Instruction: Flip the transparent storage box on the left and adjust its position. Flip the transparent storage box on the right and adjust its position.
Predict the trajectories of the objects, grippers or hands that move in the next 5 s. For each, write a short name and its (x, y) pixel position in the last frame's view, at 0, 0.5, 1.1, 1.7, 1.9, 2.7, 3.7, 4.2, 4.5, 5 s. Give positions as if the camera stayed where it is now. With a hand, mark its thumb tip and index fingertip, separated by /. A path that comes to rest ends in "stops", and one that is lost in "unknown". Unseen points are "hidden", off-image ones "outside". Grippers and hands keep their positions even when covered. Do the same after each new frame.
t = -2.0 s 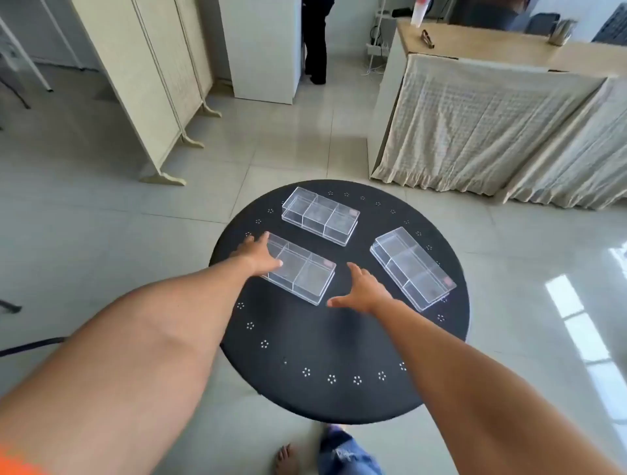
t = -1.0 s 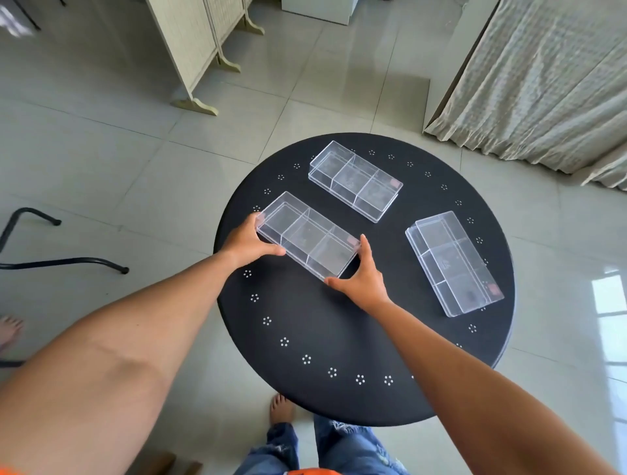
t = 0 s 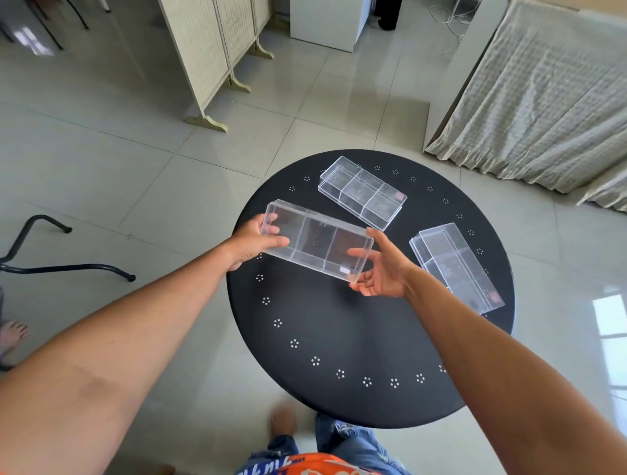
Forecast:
clear plastic three-compartment box: (458, 270) (458, 270) (458, 270) (458, 270) (458, 270) (456, 272) (470, 259) (481, 259) (480, 259) (464, 264)
left hand: (287, 242)/(276, 217) (291, 246)/(283, 242) (290, 245)/(272, 248) (294, 229)/(281, 210) (320, 221)/(321, 208) (432, 268)/(419, 230) (427, 241)/(438, 216) (442, 254)/(446, 222) (447, 253)/(431, 235) (440, 257)/(410, 248)
right hand: (364, 230)/(346, 255) (352, 249)/(352, 267) (353, 255)/(354, 266) (373, 253)/(372, 266) (398, 263)/(403, 270) (462, 323)/(526, 315) (502, 289)/(509, 276) (548, 272)/(511, 279) (520, 277)/(514, 280) (503, 279)/(499, 286)

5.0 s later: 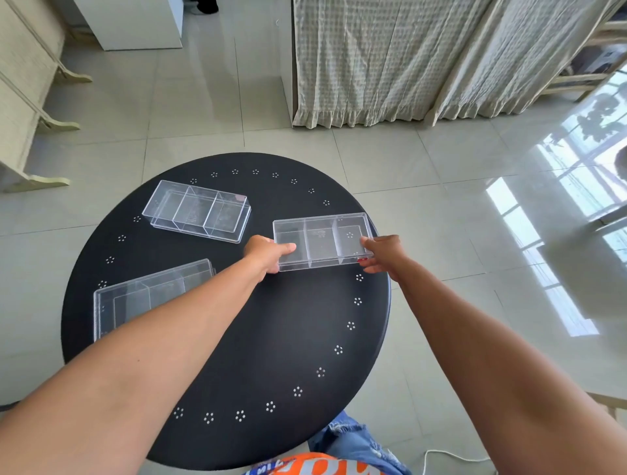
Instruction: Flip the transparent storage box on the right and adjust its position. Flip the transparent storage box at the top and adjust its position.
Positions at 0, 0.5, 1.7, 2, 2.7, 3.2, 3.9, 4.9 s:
clear plastic three-compartment box: (197, 211) (197, 211) (197, 211) (196, 209) (209, 179) (228, 176) (236, 179) (239, 183)
left hand: (295, 246)/(272, 245) (288, 250)/(277, 246) (166, 208)/(121, 197) (171, 204)/(134, 203) (163, 193)/(148, 171) (196, 184)/(182, 170) (205, 184)/(196, 184) (179, 199)/(173, 189)
right hand: (359, 239)/(362, 245) (367, 240)/(366, 240) (231, 246)/(253, 185) (227, 245)/(241, 181) (242, 171)/(244, 174) (273, 141)/(264, 177) (282, 182)/(276, 185) (285, 183)/(273, 179)

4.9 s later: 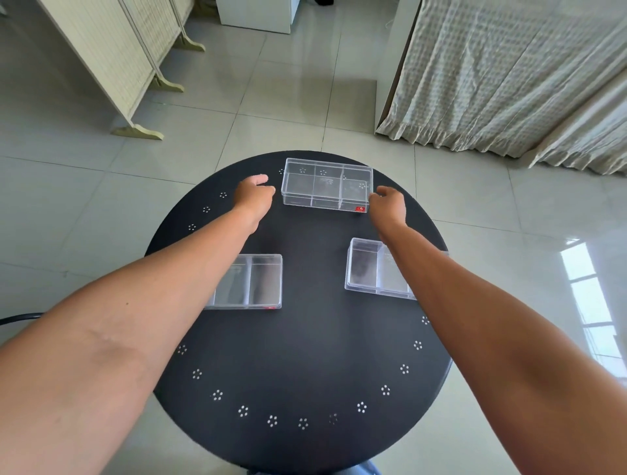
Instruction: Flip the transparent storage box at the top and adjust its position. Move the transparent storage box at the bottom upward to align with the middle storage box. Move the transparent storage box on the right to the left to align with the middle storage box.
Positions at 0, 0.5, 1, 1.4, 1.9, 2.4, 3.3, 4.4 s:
clear plastic three-compartment box: (237, 281) (237, 281) (236, 283) (264, 302) (299, 326) (303, 322) (298, 312) (298, 315)
left hand: (272, 190)/(267, 178) (209, 252)/(196, 231) (194, 285)/(197, 276) (219, 308)/(225, 293) (255, 331)/(261, 316) (259, 331)/(266, 316) (255, 319)/(248, 297) (358, 264)/(342, 244)
right hand: (377, 201)/(366, 194) (294, 265)/(297, 262) (273, 293)/(270, 285) (310, 315)/(299, 304) (348, 345)/(336, 350) (350, 345)/(337, 334) (341, 331)/(339, 321) (448, 284)/(455, 275)

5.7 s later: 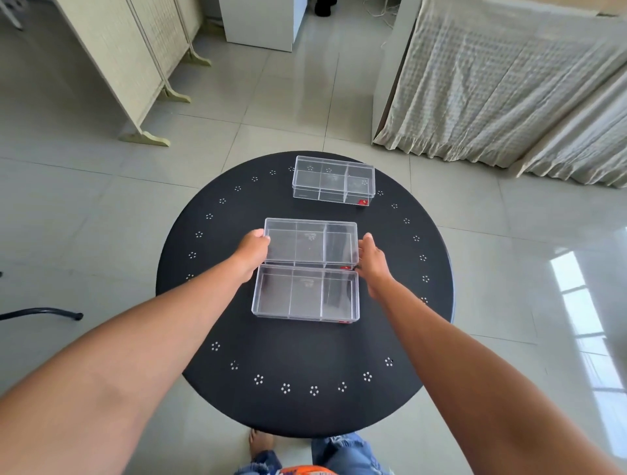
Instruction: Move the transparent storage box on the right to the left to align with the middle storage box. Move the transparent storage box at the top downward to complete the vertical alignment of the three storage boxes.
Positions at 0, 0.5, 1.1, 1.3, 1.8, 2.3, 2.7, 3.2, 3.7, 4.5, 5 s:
clear plastic three-compartment box: (334, 181) (334, 181) (334, 181) (334, 181) (334, 181) (334, 181) (334, 181) (334, 179) (319, 185) (316, 203) (315, 204)
left hand: (266, 240)/(275, 239) (264, 242)/(267, 236) (260, 236)/(266, 253) (259, 236)/(264, 254) (262, 235)/(268, 255) (264, 220)/(261, 220) (298, 176)/(284, 173) (307, 171)/(305, 173) (288, 186)/(285, 178) (282, 208)/(278, 193) (282, 212)/(271, 203)
right hand: (364, 239)/(345, 253) (365, 243)/(343, 255) (361, 250)/(349, 263) (359, 250)/(348, 264) (361, 250)/(350, 263) (378, 247)/(384, 244) (382, 195)/(379, 203) (370, 178)/(373, 180) (353, 192)/(350, 183) (350, 212)/(347, 203) (353, 217)/(345, 214)

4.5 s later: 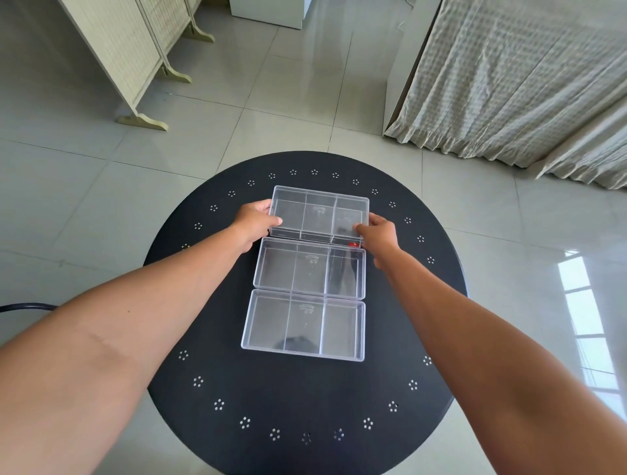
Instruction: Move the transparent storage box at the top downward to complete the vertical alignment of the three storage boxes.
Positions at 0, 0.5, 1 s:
left hand: (280, 222)/(276, 203) (279, 227)/(268, 214) (276, 228)/(267, 215)
right hand: (357, 229)/(355, 217) (361, 234)/(352, 231) (359, 236)/(351, 234)

